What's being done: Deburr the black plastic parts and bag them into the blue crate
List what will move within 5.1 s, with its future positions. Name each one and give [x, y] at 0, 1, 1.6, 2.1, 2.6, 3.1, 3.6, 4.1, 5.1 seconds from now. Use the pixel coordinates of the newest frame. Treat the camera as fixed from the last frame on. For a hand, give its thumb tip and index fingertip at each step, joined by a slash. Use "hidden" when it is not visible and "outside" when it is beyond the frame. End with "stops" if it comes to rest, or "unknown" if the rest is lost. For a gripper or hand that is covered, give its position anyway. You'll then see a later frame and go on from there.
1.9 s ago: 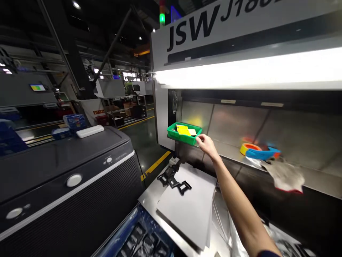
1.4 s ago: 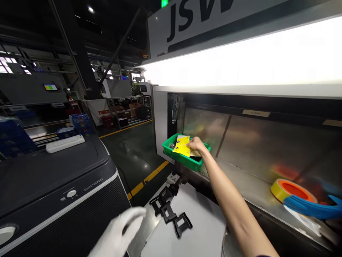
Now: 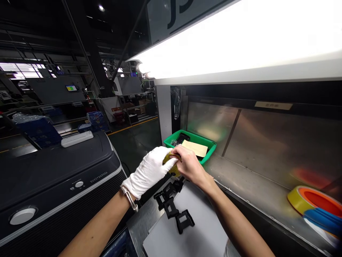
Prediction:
yellow sticker sheet with white backing: [172, 163] [190, 145] [189, 142] [189, 142] [189, 142] hidden hidden hidden hidden
yellow sticker label: hidden [133, 155] outside hidden hidden hidden outside outside [46, 116]
left hand: [173, 157]/[173, 152] [128, 154]/[129, 155] outside unknown
right hand: [177, 157]/[172, 158] [192, 142]/[193, 140] outside unknown

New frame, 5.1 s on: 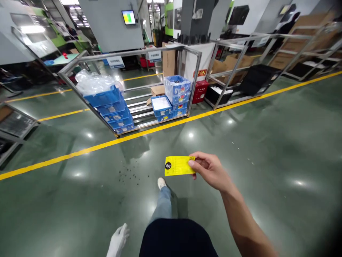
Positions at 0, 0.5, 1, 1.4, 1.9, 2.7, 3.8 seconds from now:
yellow sticker label: [180, 166] [170, 104] [168, 110] [166, 115] [165, 115] stops
left hand: [126, 222]/[126, 225] [149, 124]/[148, 129] [161, 110]/[161, 113] [161, 115]/[162, 117] [163, 115]/[163, 116] [162, 113]/[162, 114] [161, 114]/[159, 116]
right hand: [188, 164]/[187, 164] [173, 102]/[173, 105] [170, 109]/[170, 109] [168, 115]/[168, 113] [166, 115]/[167, 115] stops

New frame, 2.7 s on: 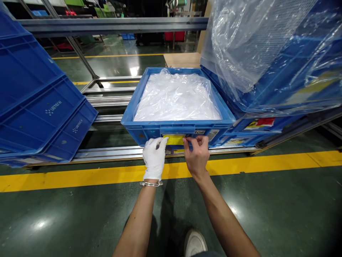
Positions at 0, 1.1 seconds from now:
left hand: [167, 138]/[166, 141] [164, 137]/[152, 143]

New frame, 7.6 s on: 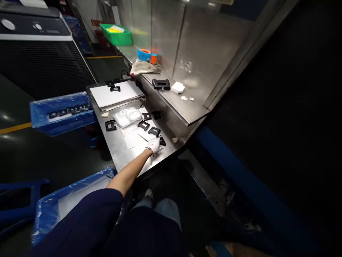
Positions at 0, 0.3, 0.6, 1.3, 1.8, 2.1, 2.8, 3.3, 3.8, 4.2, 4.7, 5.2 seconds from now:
black plastic frame part: [162, 142] [166, 140] [157, 145] [120, 154] [145, 134] [141, 134] [143, 138] [145, 138] [141, 139] [147, 141] [148, 137] [144, 134]
slim metal deburring knife: [143, 138] [143, 138] [143, 138] [141, 137] [155, 128] [152, 137] [154, 138] [157, 134] [157, 135] [157, 137] [161, 133] [156, 138]
left hand: [163, 145]/[162, 141] [169, 135]/[167, 133] [160, 141]/[155, 140] [117, 149]/[116, 147] [149, 134]/[147, 129] [147, 136]/[144, 126] [148, 141]/[142, 130] [151, 144]/[146, 131] [144, 138]/[133, 132] [144, 137]/[144, 135] [148, 141]/[147, 137] [147, 139]/[143, 135]

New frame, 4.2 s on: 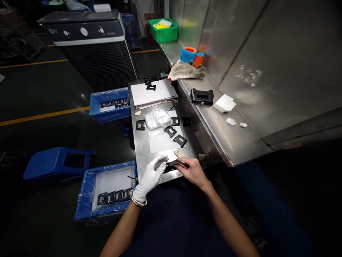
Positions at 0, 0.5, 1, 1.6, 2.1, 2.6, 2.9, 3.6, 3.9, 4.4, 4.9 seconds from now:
black plastic frame part: [170, 165] [172, 160] [168, 156] [171, 158] [176, 163] [170, 158] [166, 156] [170, 154] [171, 154] [172, 169] [171, 164]
slim metal deburring knife: [183, 163] [188, 162] [180, 167] [184, 165] [191, 156] [182, 169] [187, 167] [183, 166] [186, 168] [199, 168] [193, 164]
left hand: [167, 162]/[168, 156] [171, 166]/[171, 159] [171, 163]/[167, 156] [171, 167]/[170, 161] [172, 173]/[172, 167] [173, 165]/[175, 161] [172, 164]/[173, 149] [172, 153]/[168, 142] [172, 153]/[163, 139] [180, 176]/[171, 167] [181, 171]/[167, 165]
right hand: [176, 164]/[176, 166] [182, 162]/[179, 163] [176, 163]/[178, 172] [179, 160]/[182, 169] [186, 152]/[188, 159] [177, 164]/[178, 173] [183, 164]/[184, 172] [172, 166]/[174, 165] [175, 166]/[175, 162] [188, 172]/[186, 171] [194, 170]/[185, 160]

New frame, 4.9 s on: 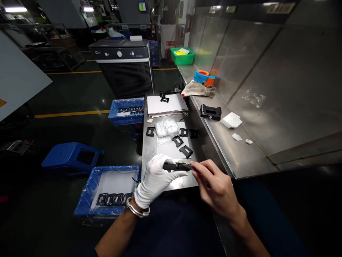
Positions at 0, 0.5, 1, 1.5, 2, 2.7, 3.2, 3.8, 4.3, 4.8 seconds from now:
black plastic frame part: [177, 166] [176, 165] [175, 165] [175, 165] [175, 165] [179, 167] [176, 163] [183, 167] [183, 168] [182, 171]
slim metal deburring knife: [197, 170] [199, 172] [197, 172] [198, 172] [198, 172] [196, 167] [204, 173] [202, 172] [205, 172] [210, 181]
left hand: [185, 173]/[174, 167] [185, 170]/[175, 165] [183, 170]/[174, 165] [183, 170]/[172, 166] [184, 170]/[172, 166] [183, 167]/[178, 164] [181, 167]/[175, 164] [174, 159]/[179, 167] [174, 163]/[182, 165] [185, 180]/[185, 174]
right hand: [197, 174]/[190, 163] [192, 170]/[186, 160] [190, 170]/[185, 160] [189, 172]/[185, 161] [189, 173]/[185, 162] [189, 170]/[179, 165] [192, 169]/[194, 174] [190, 170]/[189, 162] [192, 170]/[190, 163] [195, 179]/[195, 173]

